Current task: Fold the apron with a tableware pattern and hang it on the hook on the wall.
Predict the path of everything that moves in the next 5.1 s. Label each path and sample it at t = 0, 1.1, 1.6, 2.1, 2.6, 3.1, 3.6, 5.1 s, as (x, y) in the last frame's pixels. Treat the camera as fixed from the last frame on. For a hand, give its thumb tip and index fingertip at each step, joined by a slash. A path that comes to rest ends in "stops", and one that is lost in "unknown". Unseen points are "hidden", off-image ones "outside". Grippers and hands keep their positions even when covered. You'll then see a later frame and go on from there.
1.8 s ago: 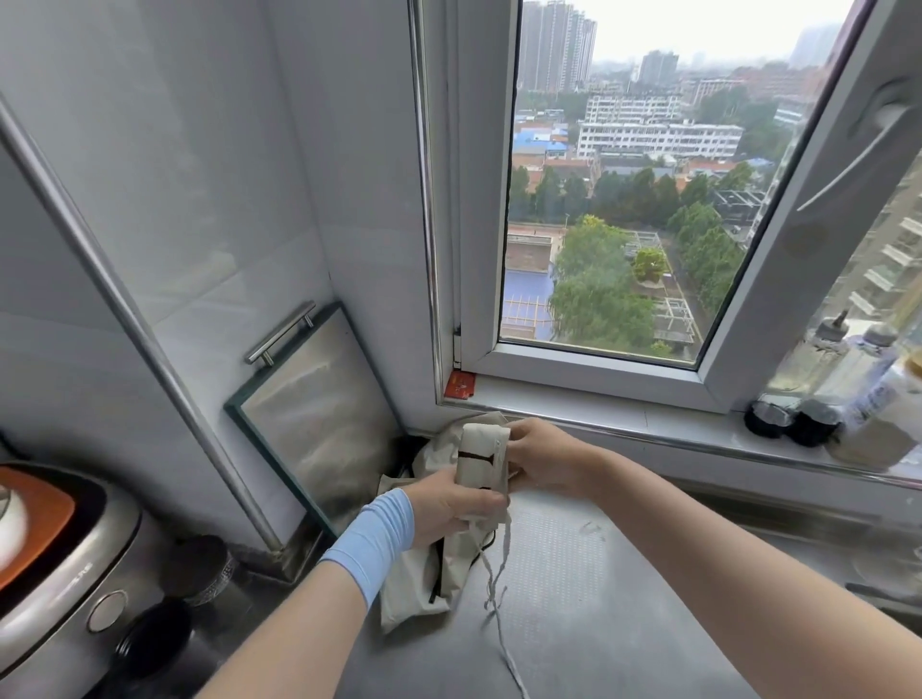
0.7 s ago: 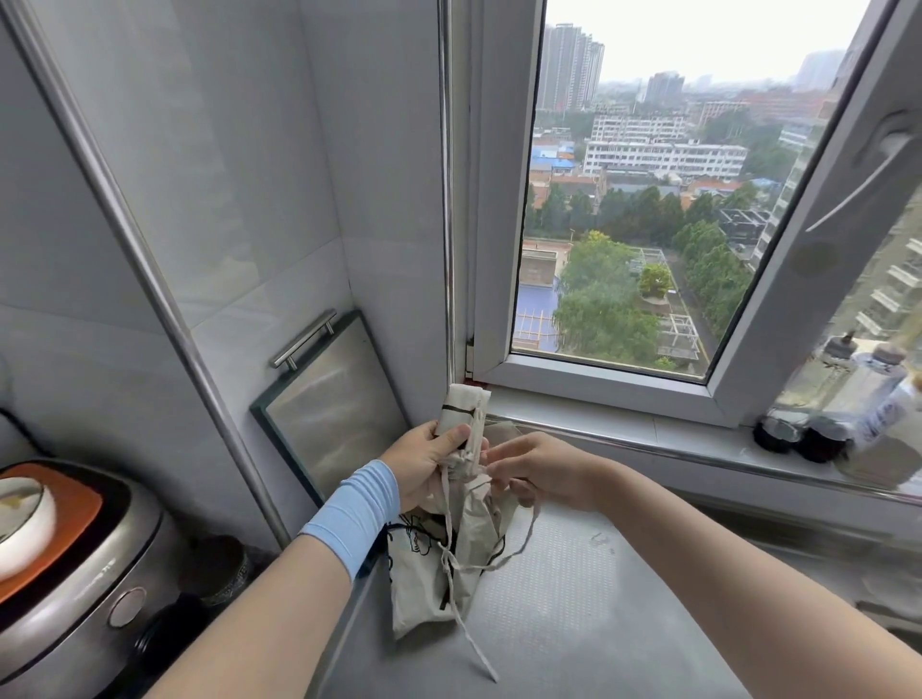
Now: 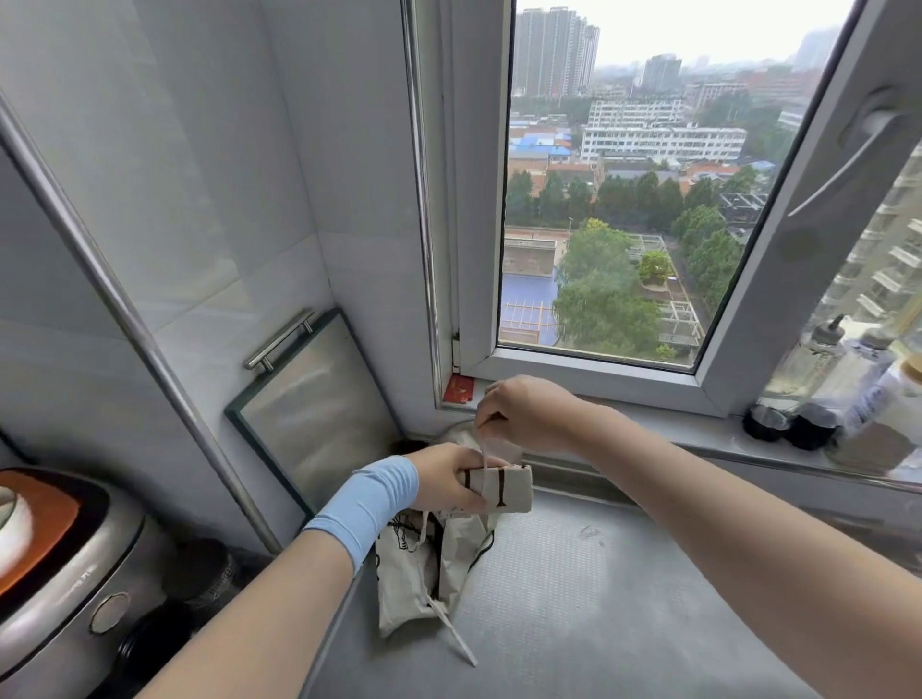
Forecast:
beige tableware-pattern apron with white ties: (494, 489) (454, 470) (464, 463) (481, 459) (525, 518) (555, 600) (583, 625) (575, 618)
left hand: (491, 505)/(514, 476) (448, 444)/(465, 467) (459, 439)/(463, 461) (467, 433)/(482, 445) (521, 498)/(530, 502) (556, 584)/(564, 590) (577, 594)/(577, 617) (568, 592)/(571, 603)
right hand: (483, 421)/(477, 430) (490, 483)/(489, 493) (481, 432)/(478, 442) (501, 476)/(491, 486) (532, 497)/(522, 510) (559, 601)/(556, 579) (596, 601)/(589, 600) (580, 591)/(596, 612)

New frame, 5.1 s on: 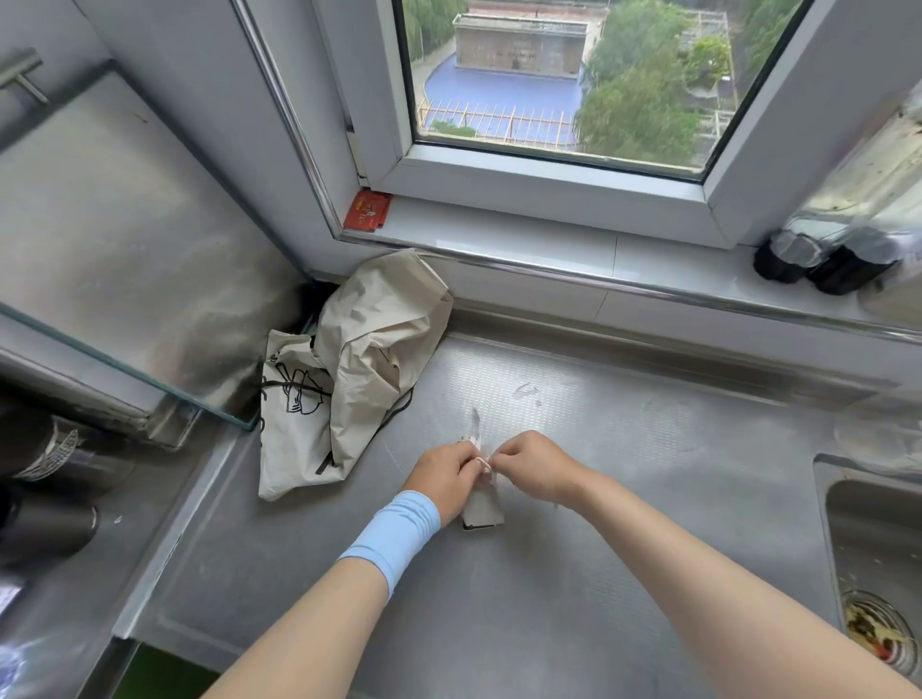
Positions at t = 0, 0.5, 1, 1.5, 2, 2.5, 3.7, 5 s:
left hand: (478, 462)/(481, 474) (486, 480)/(472, 488) (413, 472)/(429, 490) (462, 496)/(453, 476) (447, 481)/(432, 506) (445, 467)/(432, 492) (485, 459)/(489, 458) (472, 465)/(485, 474)
right hand: (493, 462)/(507, 484) (482, 462)/(481, 478) (494, 466)/(497, 479) (484, 467)/(489, 473) (488, 475)/(488, 480) (493, 475)/(475, 465) (496, 463)/(503, 473) (471, 466)/(473, 467)

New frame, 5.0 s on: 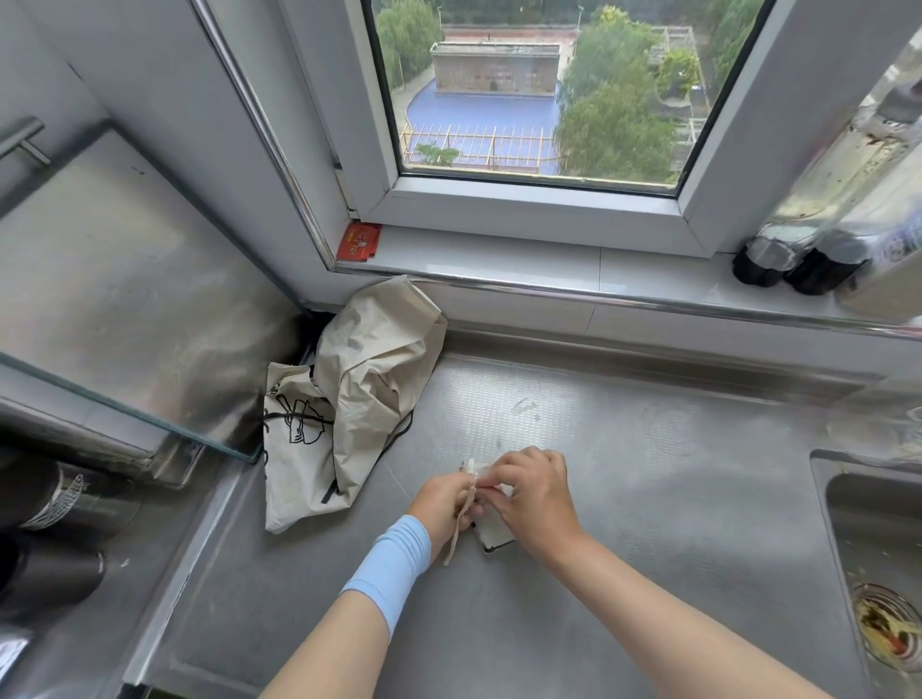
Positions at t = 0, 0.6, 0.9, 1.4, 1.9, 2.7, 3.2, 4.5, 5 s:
beige tableware-pattern apron with white ties: (487, 510) (478, 497) (474, 496) (474, 493) (472, 490) (355, 378) (7, 51) hidden hidden
left hand: (476, 483)/(489, 491) (446, 478)/(462, 491) (439, 486)/(453, 483) (440, 486)/(455, 484) (432, 472)/(451, 479) (340, 392)/(345, 351) outside unknown
right hand: (474, 485)/(477, 486) (502, 492)/(504, 504) (498, 491)/(506, 499) (502, 492)/(504, 499) (496, 482)/(494, 486) (359, 367)/(386, 329) outside unknown

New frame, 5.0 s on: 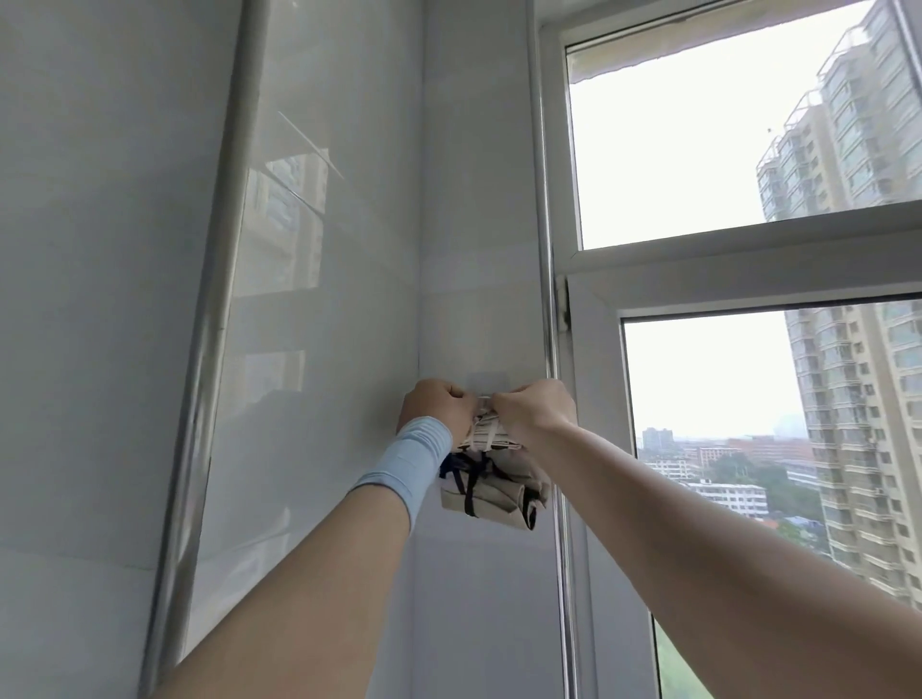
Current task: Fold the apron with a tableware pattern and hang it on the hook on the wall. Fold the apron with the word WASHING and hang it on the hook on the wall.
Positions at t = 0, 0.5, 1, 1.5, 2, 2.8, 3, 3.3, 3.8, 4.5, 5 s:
beige tableware-pattern apron with white ties: (487, 431) (478, 454) (470, 455) (498, 460) (481, 460) stops
left hand: (463, 403)/(467, 421) (469, 429)/(458, 442) (460, 436)/(462, 447) (468, 450)/(472, 450) outside unknown
right hand: (503, 407)/(508, 417) (496, 426)/(506, 446) (478, 440)/(486, 456) (532, 431)/(521, 414) outside outside outside unknown

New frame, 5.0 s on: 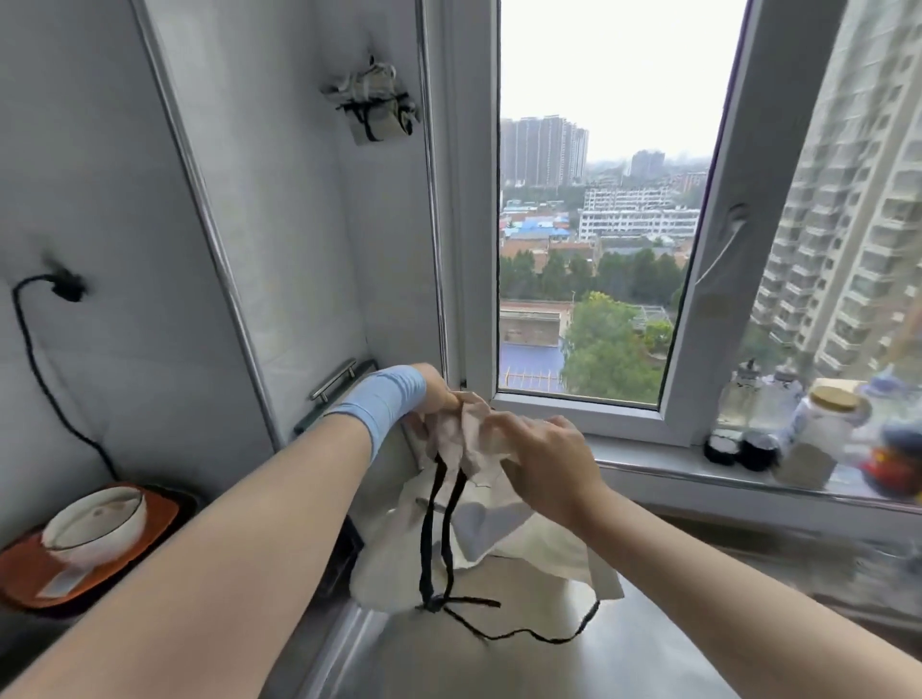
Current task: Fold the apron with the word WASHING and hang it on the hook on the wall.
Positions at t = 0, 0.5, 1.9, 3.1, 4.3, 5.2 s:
beige WASHING apron with black straps: (483, 526) (488, 540) (629, 568) (591, 604) (580, 634) (580, 638)
left hand: (462, 404)/(443, 418) (409, 395)/(410, 355) (402, 346)/(482, 354) (431, 388)/(450, 363) (478, 475)/(485, 482) (549, 638)/(535, 581)
right hand: (497, 460)/(487, 421) (557, 300)/(548, 314) (742, 309)/(700, 323) (676, 382)/(664, 345) (639, 478)/(634, 487) (594, 601)/(596, 567)

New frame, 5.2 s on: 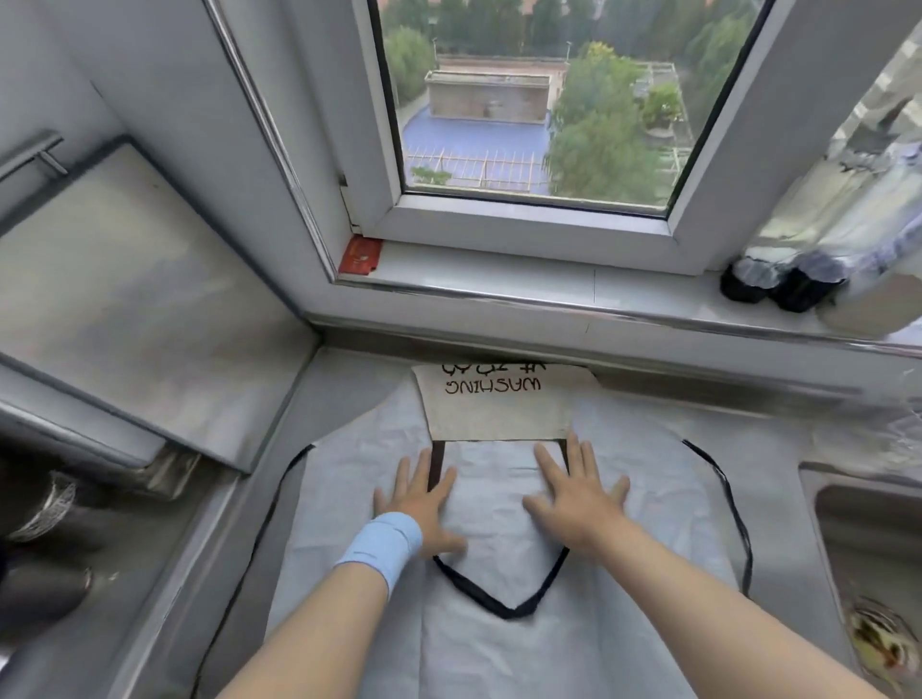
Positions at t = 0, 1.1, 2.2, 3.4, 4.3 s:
beige WASHING apron with black straps: (500, 555) (512, 594) (540, 665) (515, 582) (497, 521)
left hand: (462, 544)/(454, 466) (312, 592)/(289, 577) (519, 686)/(536, 588) (438, 533)/(446, 506) (388, 404)/(390, 390)
right hand: (528, 494)/(538, 444) (417, 655)/(426, 584) (496, 525)/(509, 544) (484, 504)/(474, 506) (397, 410)/(408, 382)

